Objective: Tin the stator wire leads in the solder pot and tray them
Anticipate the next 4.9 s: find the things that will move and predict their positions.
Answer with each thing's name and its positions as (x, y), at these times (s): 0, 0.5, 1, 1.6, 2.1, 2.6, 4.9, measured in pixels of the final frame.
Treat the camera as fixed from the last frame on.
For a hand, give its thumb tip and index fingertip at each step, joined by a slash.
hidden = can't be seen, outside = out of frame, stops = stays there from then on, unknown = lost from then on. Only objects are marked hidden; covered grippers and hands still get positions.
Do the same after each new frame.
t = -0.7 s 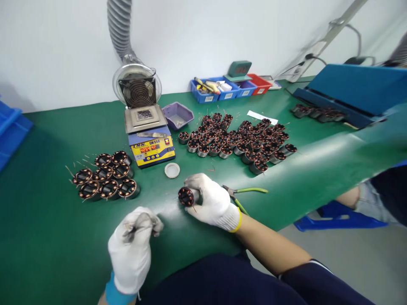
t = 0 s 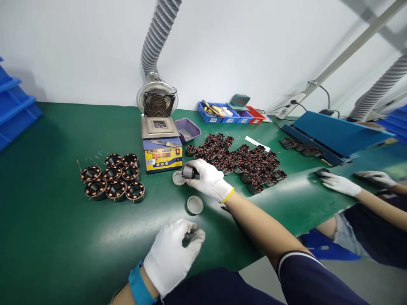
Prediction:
copper-wound stator: (189, 172) (187, 163) (164, 105) (167, 102) (179, 214) (145, 265) (144, 254)
left hand: (198, 230)/(197, 234) (199, 232)/(198, 223) (191, 225)/(193, 214) (190, 226)/(191, 214) (163, 198)/(176, 206) outside unknown
right hand: (189, 179)/(187, 164) (186, 164)/(182, 163) (164, 109)/(162, 112) (160, 105)/(169, 103) unknown

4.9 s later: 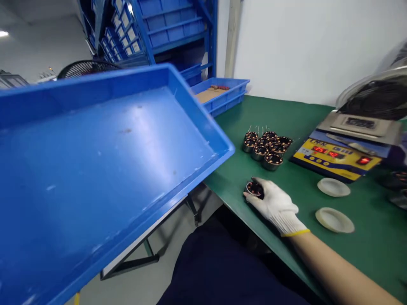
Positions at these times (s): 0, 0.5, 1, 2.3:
copper-wound stator: (255, 190) (258, 192) (180, 191) (162, 169)
right hand: (246, 188)/(252, 177) (248, 191)/(254, 179) (179, 197)/(179, 183) (188, 206)/(183, 193)

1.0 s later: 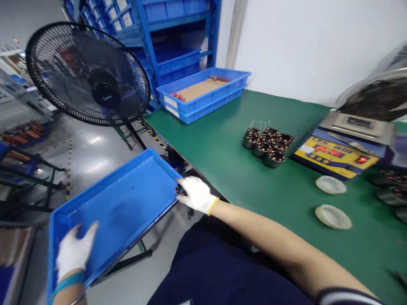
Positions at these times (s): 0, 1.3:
copper-wound stator: (181, 190) (159, 164)
right hand: (181, 196)/(180, 181) (190, 206)/(184, 192)

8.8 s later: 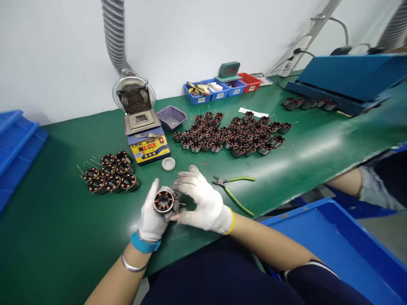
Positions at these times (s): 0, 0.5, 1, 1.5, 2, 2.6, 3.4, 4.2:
copper-wound stator: (164, 202) (157, 200) (165, 203) (160, 197) (176, 205) (183, 194) (174, 158) (169, 158)
right hand: (167, 218)/(168, 190) (168, 193)/(170, 193) (170, 200)/(170, 197) (171, 194)/(170, 199) (174, 213)/(159, 190) (186, 202)/(174, 179) (174, 164)/(169, 153) (165, 159)/(169, 160)

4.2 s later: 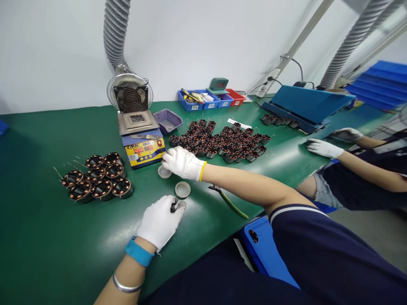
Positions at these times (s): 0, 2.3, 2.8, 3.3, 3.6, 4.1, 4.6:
copper-wound stator: (167, 161) (303, 221) (294, 211) stops
copper-wound stator: hidden hidden hidden (216, 151) (213, 172) (182, 221) (183, 219)
right hand: (165, 163)/(167, 164) (300, 219)/(309, 219) (299, 198)/(323, 196) (213, 155)/(214, 149) (210, 177)/(210, 172) (186, 202)/(184, 202) (184, 213)/(182, 212)

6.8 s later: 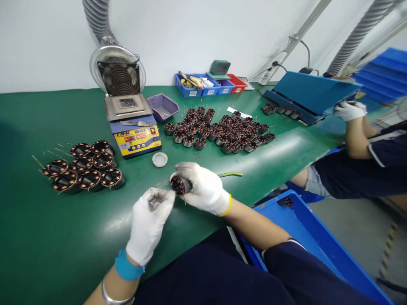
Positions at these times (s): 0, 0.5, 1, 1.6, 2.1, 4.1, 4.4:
copper-wound stator: (180, 184) (161, 155) (164, 148) (114, 66) (117, 63) (323, 211) (323, 211)
left hand: (171, 188)/(166, 197) (195, 209)/(186, 199) (191, 206)/(186, 198) (188, 203)/(184, 196) (189, 205)/(185, 198) (194, 219)/(195, 203) (195, 213)/(197, 201)
right hand: (178, 187)/(172, 169) (168, 159)/(163, 150) (166, 149)/(166, 148) (124, 79)/(125, 81) (121, 82)/(130, 69) (253, 175)/(268, 159) (203, 150)/(202, 137)

